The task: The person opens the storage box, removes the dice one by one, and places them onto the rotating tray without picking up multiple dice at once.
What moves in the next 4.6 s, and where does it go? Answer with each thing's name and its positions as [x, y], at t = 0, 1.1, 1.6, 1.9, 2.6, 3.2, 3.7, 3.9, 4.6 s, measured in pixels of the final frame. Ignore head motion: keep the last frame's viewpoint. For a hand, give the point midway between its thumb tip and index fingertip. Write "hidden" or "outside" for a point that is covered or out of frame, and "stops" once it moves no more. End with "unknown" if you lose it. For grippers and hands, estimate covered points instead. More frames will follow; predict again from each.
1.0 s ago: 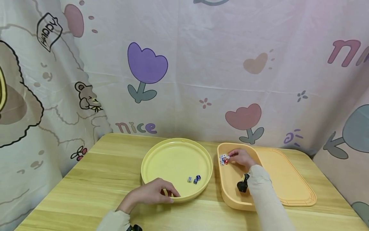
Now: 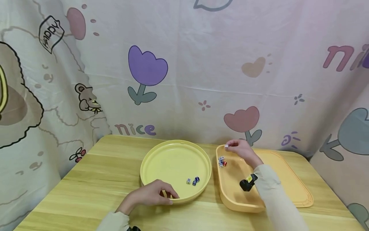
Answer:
white die: [227, 146] [214, 152] [204, 167] [202, 169] [202, 170] [197, 185] stops
right hand: [223, 149] [210, 155] [199, 170] [198, 172] [198, 174] [197, 173] [198, 173] [200, 171] [216, 152]

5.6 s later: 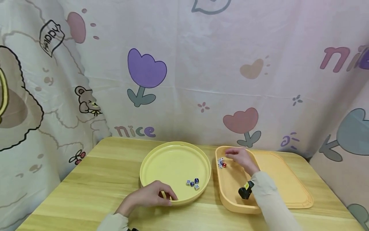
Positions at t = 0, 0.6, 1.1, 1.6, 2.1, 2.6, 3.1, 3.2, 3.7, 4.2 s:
red die: [224, 165] [224, 164] [224, 163] [226, 164] [227, 163] [226, 163] [226, 161] [227, 158] [223, 152] [214, 157]
right hand: [223, 156] [221, 167] [221, 167] [223, 168] [223, 168] [222, 167] [222, 164] [223, 161] [219, 156] [211, 161]

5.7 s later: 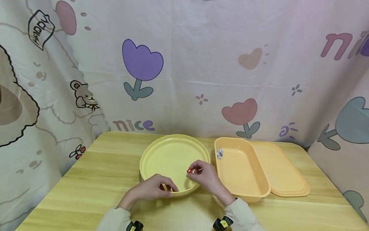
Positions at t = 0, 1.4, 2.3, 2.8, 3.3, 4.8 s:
red die: [190, 171] [184, 181] stops
white die: hidden hidden hidden [221, 151] [221, 151] [221, 141]
right hand: [184, 175] [184, 172] [197, 152] [222, 134] [219, 147] [217, 143]

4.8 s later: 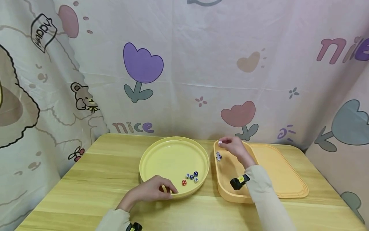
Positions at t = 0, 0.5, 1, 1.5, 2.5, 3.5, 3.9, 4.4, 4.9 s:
white die: [220, 142] [215, 144] [205, 157] [192, 170] [188, 179] stops
right hand: [216, 145] [212, 146] [200, 159] [187, 173] [188, 171] [210, 144] [215, 147] [217, 152] [218, 159]

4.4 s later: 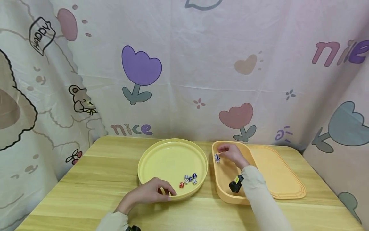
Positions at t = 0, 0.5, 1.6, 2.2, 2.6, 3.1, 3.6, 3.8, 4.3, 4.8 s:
dark blue die: [219, 158] [219, 158] [219, 158] [220, 151] [212, 149] [197, 152] [189, 156] [189, 157] [190, 154] [190, 154]
right hand: [216, 154] [217, 161] [217, 162] [217, 154] [209, 153] [193, 156] [185, 159] [184, 160] [184, 158] [193, 148]

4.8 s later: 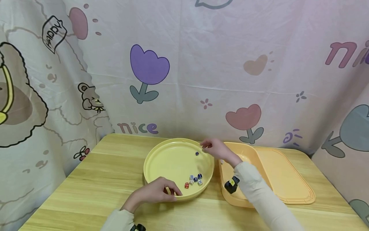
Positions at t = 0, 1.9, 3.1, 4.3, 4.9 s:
white die: hidden [222, 156] [221, 156] [222, 149] [204, 157]
right hand: [199, 149] [221, 159] [218, 159] [218, 151] [201, 160]

